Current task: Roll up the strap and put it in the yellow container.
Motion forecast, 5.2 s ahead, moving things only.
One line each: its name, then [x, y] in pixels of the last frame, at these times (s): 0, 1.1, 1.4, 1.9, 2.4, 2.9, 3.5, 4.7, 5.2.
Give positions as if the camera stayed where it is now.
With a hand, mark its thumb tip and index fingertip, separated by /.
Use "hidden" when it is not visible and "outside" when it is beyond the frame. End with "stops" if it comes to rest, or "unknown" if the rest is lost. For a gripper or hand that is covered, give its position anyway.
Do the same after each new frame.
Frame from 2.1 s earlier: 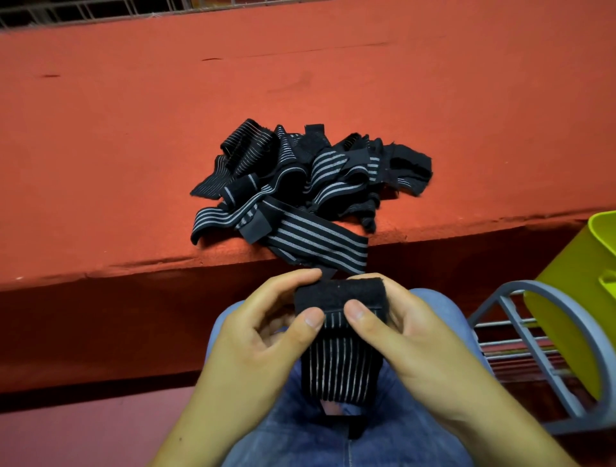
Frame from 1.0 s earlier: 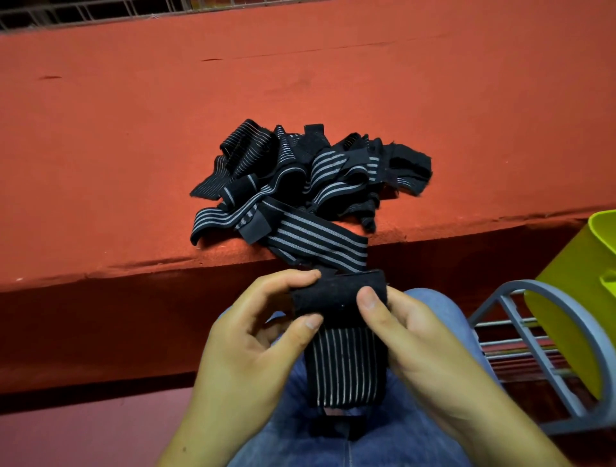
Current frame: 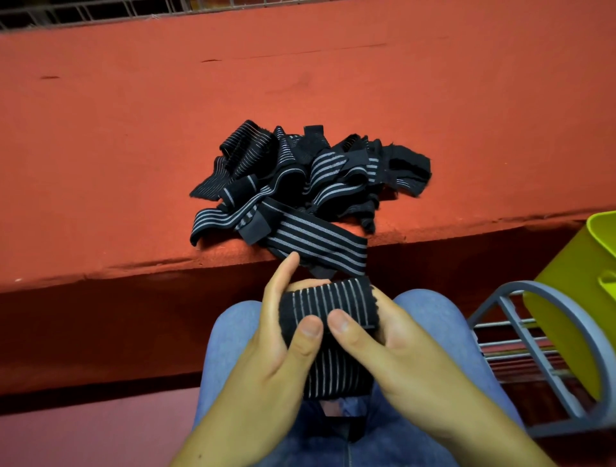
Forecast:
black strap with thin grey stripes: [328, 313] [345, 314] [346, 312] [347, 312] [386, 307] [509, 267] outside outside outside
left hand: [314, 321]/[298, 256] [319, 340]/[319, 283] [330, 344]/[322, 285] [338, 333]/[330, 286] [373, 334]/[379, 293] [500, 285]/[507, 231] outside outside [564, 257]/[576, 235]
right hand: [329, 317]/[312, 296] [357, 297]/[331, 296] [363, 317]/[341, 302] [345, 308]/[343, 295] [386, 328]/[381, 291] [507, 289]/[506, 281] outside outside outside

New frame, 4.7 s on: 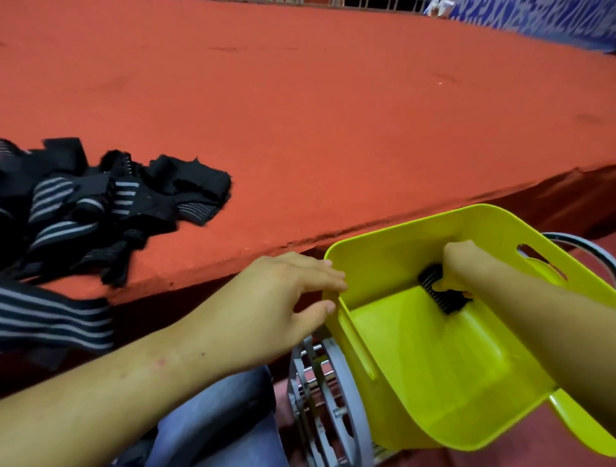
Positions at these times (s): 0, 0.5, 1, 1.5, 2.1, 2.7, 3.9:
black strap with thin grey stripes: outside outside outside outside outside outside [107, 257]
left hand: [332, 306]/[348, 287] [272, 311]/[291, 278] outside outside outside outside [34, 279]/[19, 235]
right hand: [436, 288]/[457, 277] [386, 229]/[404, 247] [64, 309]/[56, 303] outside outside outside [128, 282]/[108, 247]

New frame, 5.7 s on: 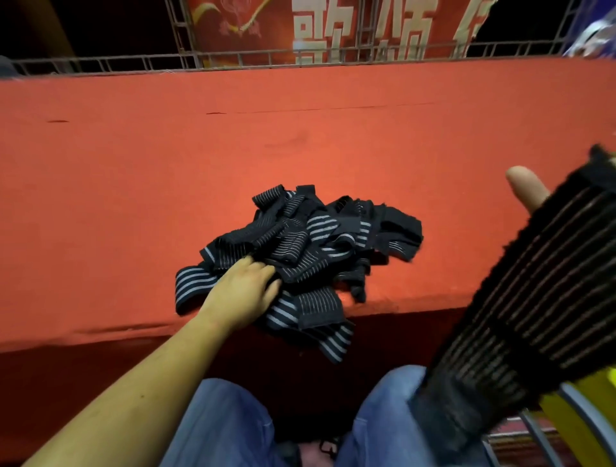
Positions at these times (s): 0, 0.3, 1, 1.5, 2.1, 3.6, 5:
black strap with thin grey stripes: hidden hidden [330, 399] [230, 425] [308, 429] [296, 458] [310, 416]

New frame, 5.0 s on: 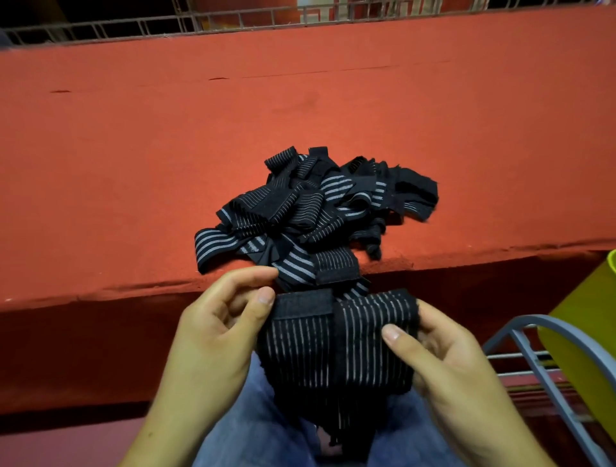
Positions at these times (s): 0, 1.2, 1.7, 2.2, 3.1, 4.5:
black strap with thin grey stripes: [337, 347] [382, 345] [363, 308] [399, 335] [339, 355] [331, 350]
left hand: [269, 294]/[279, 278] [306, 388]/[307, 387] [212, 310]/[217, 294] [237, 288]/[243, 274] [308, 308]/[338, 292] [306, 319]/[329, 315]
right hand: [376, 332]/[367, 308] [444, 284]/[395, 262] [448, 292]/[414, 267] [413, 298]/[384, 292] [352, 313]/[327, 313] [355, 334]/[344, 316]

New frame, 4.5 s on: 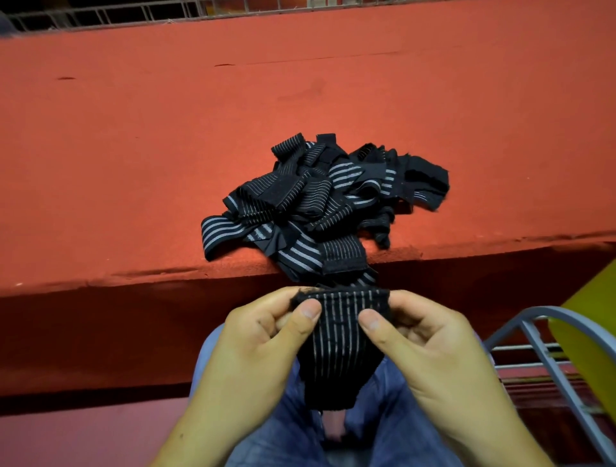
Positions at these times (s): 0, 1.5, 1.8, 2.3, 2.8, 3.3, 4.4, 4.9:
black strap with thin grey stripes: [341, 337] [358, 345] [354, 345] [350, 346] [361, 341] [358, 341] [350, 326] [353, 308]
left hand: [316, 306]/[339, 302] [339, 325]/[346, 299] [334, 329]/[346, 307] [338, 329]/[348, 293] [352, 349]/[360, 306] [335, 329]/[352, 312] [332, 314]/[337, 296] [340, 297]/[344, 285]
right hand: [366, 322]/[354, 303] [381, 308]/[351, 308] [372, 304]/[344, 304] [369, 311]/[341, 329] [370, 313]/[348, 309] [368, 301]/[350, 309] [358, 306]/[342, 304] [361, 298]/[347, 303]

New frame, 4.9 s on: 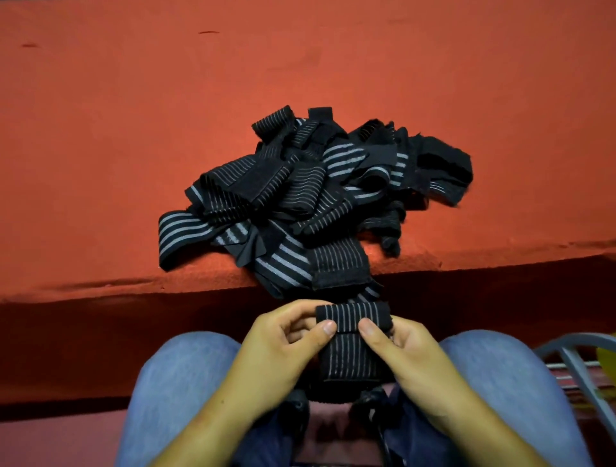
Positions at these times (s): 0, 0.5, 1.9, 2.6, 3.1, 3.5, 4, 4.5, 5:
black strap with thin grey stripes: [351, 339] [362, 352] [354, 345] [354, 345] [353, 354] [353, 356] [353, 350] [349, 351] [348, 350]
left hand: [335, 325]/[340, 307] [338, 330]/[342, 310] [336, 332]/[343, 318] [335, 334]/[339, 313] [333, 338]/[339, 312] [330, 345]/[337, 320] [331, 339]/[336, 309] stops
right hand: [362, 325]/[343, 328] [374, 324]/[352, 333] [366, 322]/[349, 321] [366, 320]/[346, 329] [369, 303]/[339, 331] [364, 321]/[346, 331] [360, 326]/[352, 315] [356, 331]/[349, 314] [356, 332]/[345, 320]

